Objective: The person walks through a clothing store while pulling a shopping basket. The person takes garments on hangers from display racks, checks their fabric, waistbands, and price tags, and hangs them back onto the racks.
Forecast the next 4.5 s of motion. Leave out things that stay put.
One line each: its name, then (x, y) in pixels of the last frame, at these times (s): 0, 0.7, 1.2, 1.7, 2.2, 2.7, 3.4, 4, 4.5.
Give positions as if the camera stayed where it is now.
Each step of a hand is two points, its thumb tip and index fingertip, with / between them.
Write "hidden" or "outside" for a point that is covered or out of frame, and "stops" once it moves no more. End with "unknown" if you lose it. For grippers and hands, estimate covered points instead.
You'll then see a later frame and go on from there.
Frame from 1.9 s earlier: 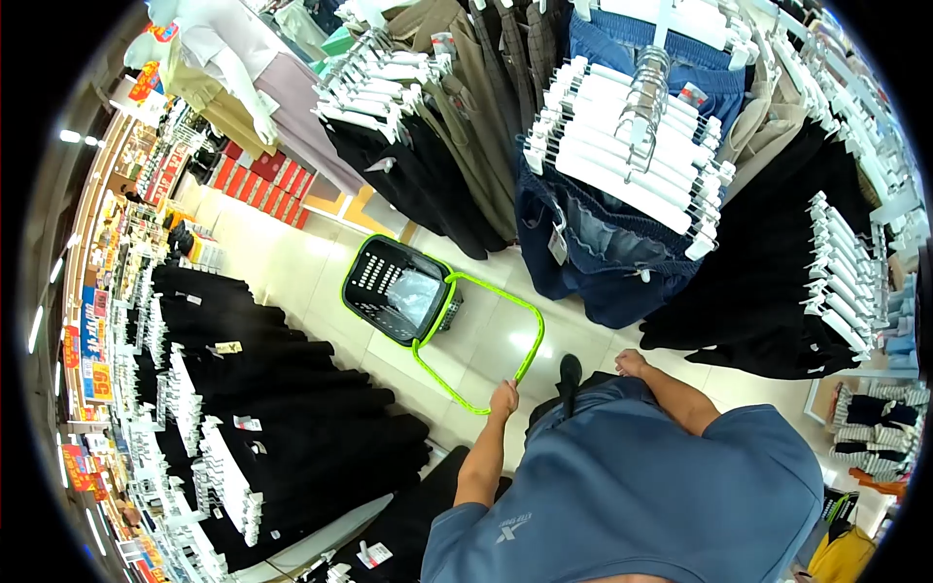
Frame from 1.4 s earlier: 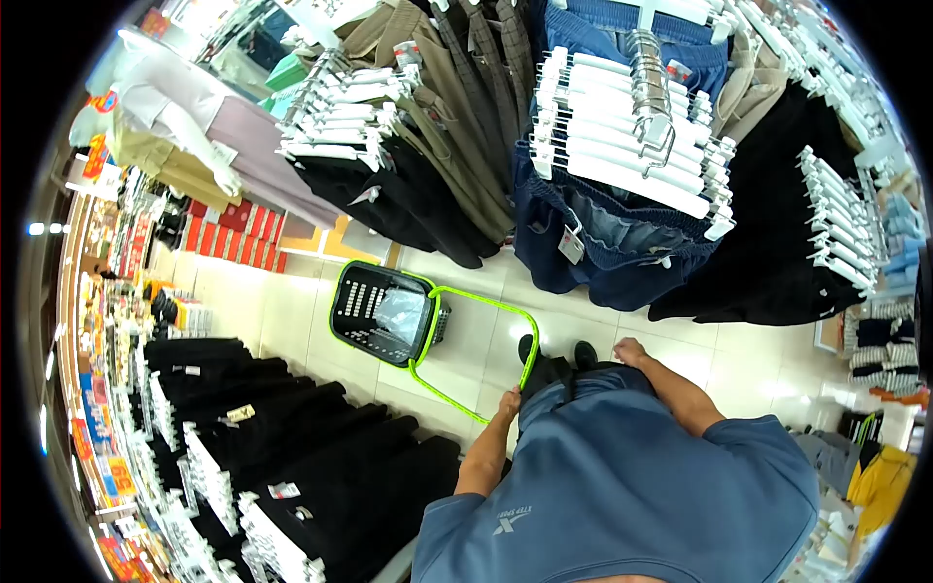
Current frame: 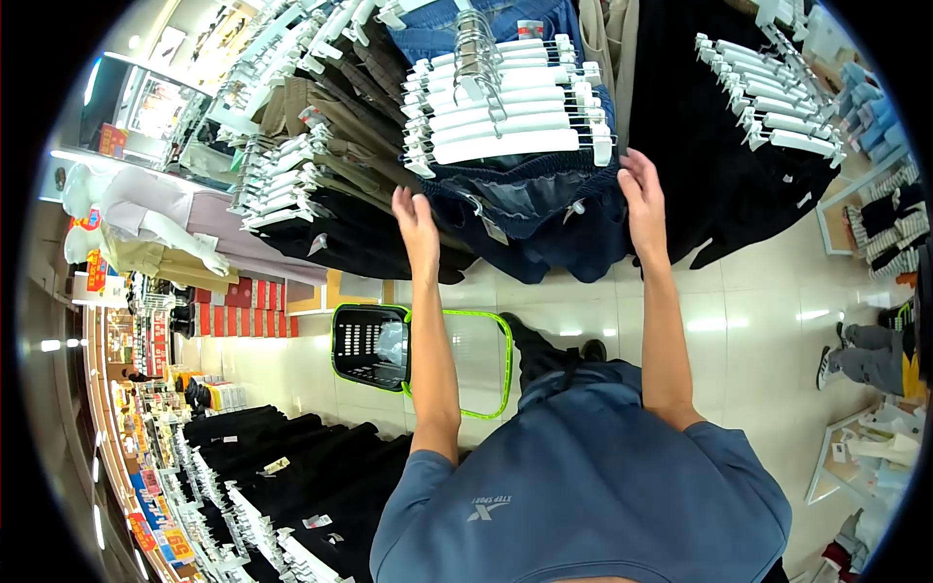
navy pants on white hanger: (520, 207) (505, 245) (541, 277) (576, 273) (588, 275) (610, 278) (598, 260) (590, 256) (594, 265)
left hand: (418, 195)/(400, 186) (365, 251)/(362, 233) (425, 259)/(430, 239) (489, 311)/(475, 303) (622, 332)/(619, 316) (612, 352)/(607, 362) (597, 334)/(603, 342) (618, 326)/(617, 322) (614, 332)/(617, 336)
right hand: (622, 172)/(629, 152) (648, 188)/(628, 176) (686, 233)/(652, 230) (672, 232)/(651, 229) (669, 247)/(654, 241) (703, 252)/(684, 239) (681, 223)/(667, 215) (664, 224)/(653, 219) (661, 236)/(652, 234)

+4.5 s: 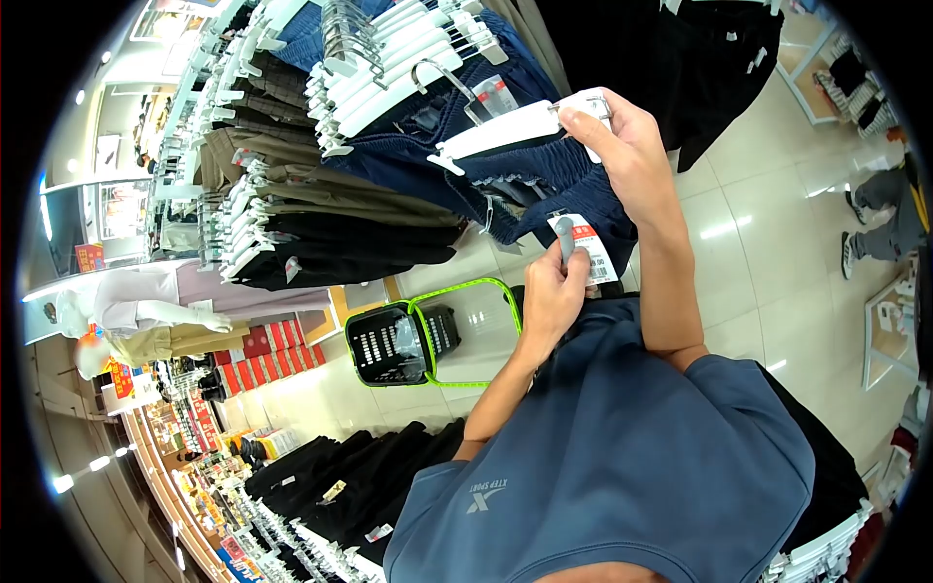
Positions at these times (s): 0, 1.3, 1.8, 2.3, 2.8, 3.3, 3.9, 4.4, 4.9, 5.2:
navy pants on white hanger: (542, 187) (541, 188) (534, 210) (543, 209) (537, 207) (540, 219) (534, 225) (549, 225) (533, 232) (536, 235)
left hand: (581, 249)/(589, 253) (575, 246)/(587, 254) (475, 226)/(465, 221) (508, 247)/(516, 253) (466, 270)/(481, 247) (416, 248)/(421, 227) (517, 254)/(504, 232) (483, 235)/(471, 232) (446, 249)/(444, 231) (464, 266)/(468, 252)
right hand: (567, 113)/(564, 119) (582, 121)/(573, 117) (602, 146)/(585, 129) (619, 146)/(601, 125) (619, 139)/(598, 113) (624, 156)/(597, 127) (617, 162)/(592, 131) (627, 185)/(597, 145) (674, 158)/(633, 122) (728, 132)/(662, 108)

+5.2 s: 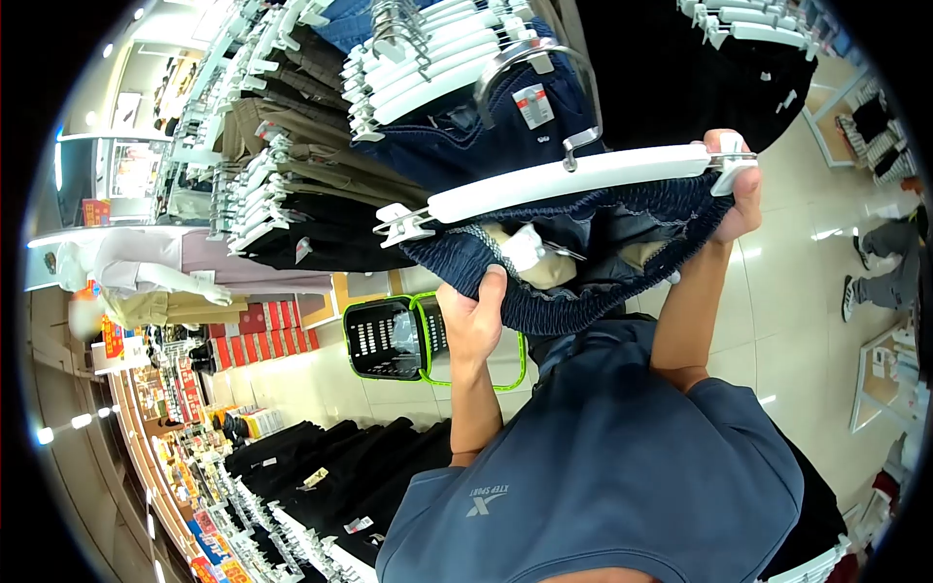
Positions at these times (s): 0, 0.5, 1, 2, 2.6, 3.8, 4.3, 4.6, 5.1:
navy pants on white hanger: (571, 248) (572, 262) (555, 256) (573, 258) (541, 236) (572, 234) (570, 232) (560, 237) (568, 273)
left hand: (493, 268)/(500, 255) (528, 287)/(530, 285) (502, 278)/(446, 272) (521, 283)/(510, 287) (500, 290)/(490, 307) (508, 289)/(499, 302) (513, 288)/(510, 292) (511, 277)/(516, 272) (526, 284)/(525, 282)
right hand: (761, 175)/(702, 142) (667, 189)/(624, 173) (599, 203)/(590, 186) (584, 161)/(604, 99) (558, 171)/(560, 140) (624, 146)/(620, 133) (611, 143)/(607, 132) (617, 134)/(624, 124) (573, 205)/(561, 139)

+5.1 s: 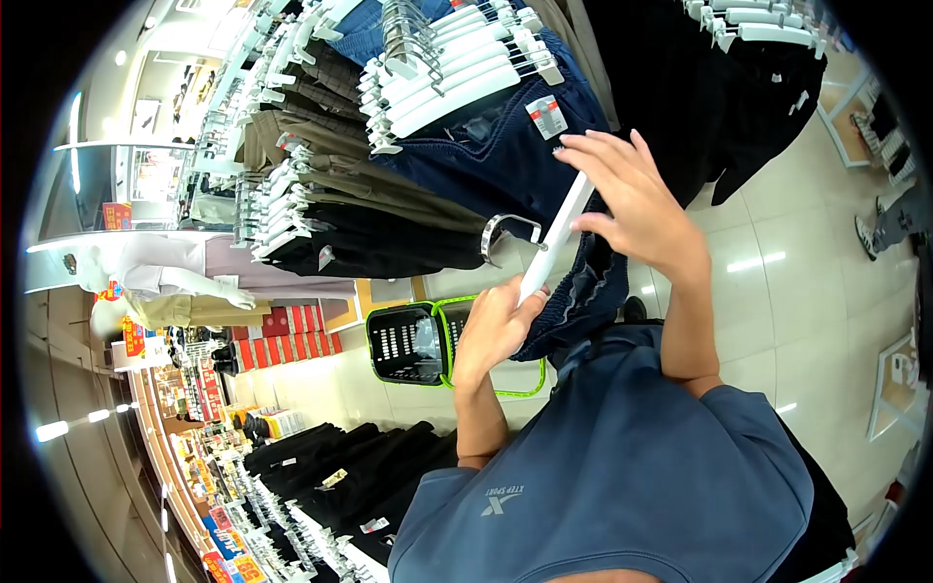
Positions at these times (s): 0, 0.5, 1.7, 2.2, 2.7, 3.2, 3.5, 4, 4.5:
navy pants on white hanger: (580, 284) (579, 286) (581, 242) (590, 215) (712, 239) (698, 227) (672, 194) (547, 138) (427, 219)
left hand: (539, 296)/(539, 293) (528, 287)/(526, 272) (526, 273)/(511, 262) (614, 327)/(598, 335) (670, 373)/(706, 346) (635, 346)/(645, 327) (610, 326)/(611, 321) (622, 316)/(623, 309) (667, 322)/(675, 296)
right hand: (583, 218)/(569, 155) (577, 241)/(575, 232) (629, 191)/(638, 176) (687, 133)/(690, 122) (739, 141)/(722, 120) (740, 117)/(730, 81) (735, 40)/(736, 20) outside (386, 126)/(415, 113)

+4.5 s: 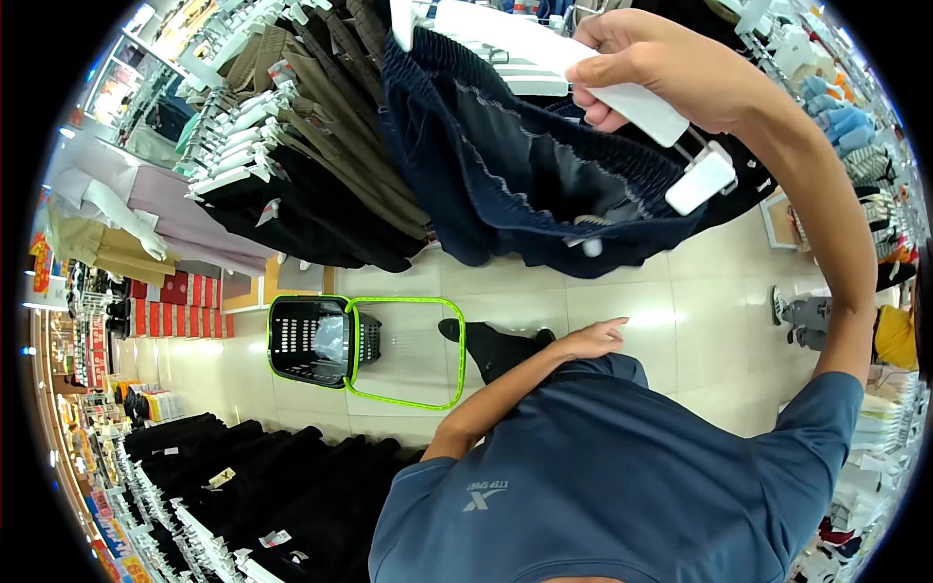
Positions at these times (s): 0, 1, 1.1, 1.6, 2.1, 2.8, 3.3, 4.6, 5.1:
navy pants on white hanger: (532, 168) (663, 252) (661, 252) (643, 284) (590, 279) (590, 267) (578, 269) (565, 267) (547, 246)
left hand: (621, 344)/(627, 322) (446, 275)/(458, 266) (443, 273)/(456, 263) (486, 358)/(483, 352) (471, 335)/(467, 323) (479, 302)/(463, 282) (550, 212)/(522, 187) (474, 172)/(469, 179) (469, 161)/(458, 170)
right hand: (570, 65)/(567, 72) (894, 253)/(879, 216) (889, 256)/(875, 220) (807, 252)/(790, 225) (734, 229)/(715, 202) (712, 223)/(686, 199) (664, 220)/(632, 193) (632, 196)/(580, 204) (677, 208)/(633, 207)

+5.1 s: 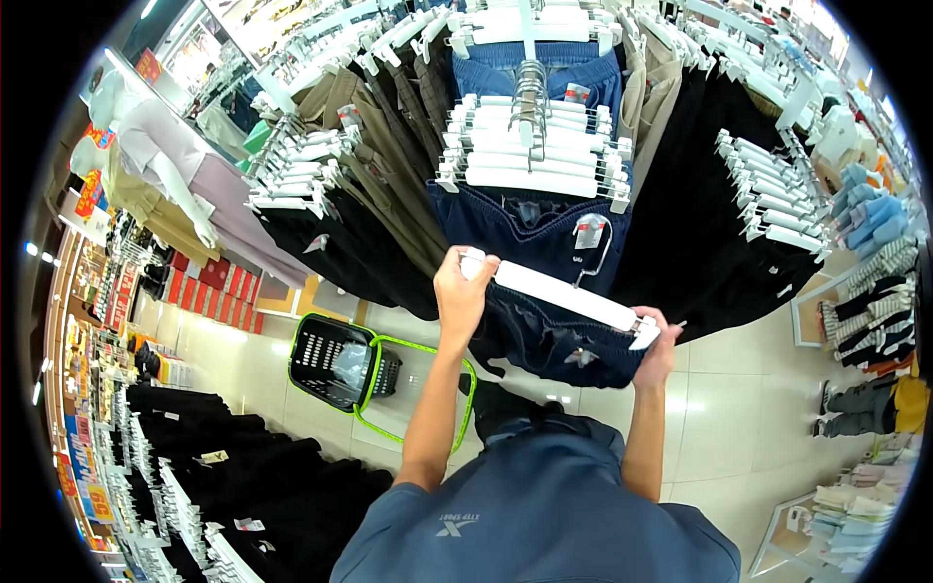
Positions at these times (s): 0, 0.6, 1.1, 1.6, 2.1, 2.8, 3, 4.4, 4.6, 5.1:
black shopping basket with green handle: (337, 363) (337, 363) (337, 363) (337, 363) (329, 362) (323, 363) (320, 365) (267, 347) (260, 345) (257, 347)
navy pants on white hanger: (554, 335) (534, 277) stops
left hand: (491, 255)/(480, 260) (458, 187)/(453, 190) (463, 193)/(446, 188) (450, 454)/(459, 458) (444, 441)/(445, 447) (454, 461)/(444, 451) (449, 468)/(442, 459) (320, 400)/(320, 409) (318, 401)/(316, 407) (335, 413)/(338, 417)
right hand: (673, 321)/(635, 314) (620, 189)/(622, 191) (616, 200)/(636, 196) (606, 392)/(605, 393) (602, 415)/(600, 414) (474, 389)/(480, 392) (454, 389)/(459, 391) (329, 350)/(339, 339) (351, 340)/(354, 340) (390, 361)/(391, 365)

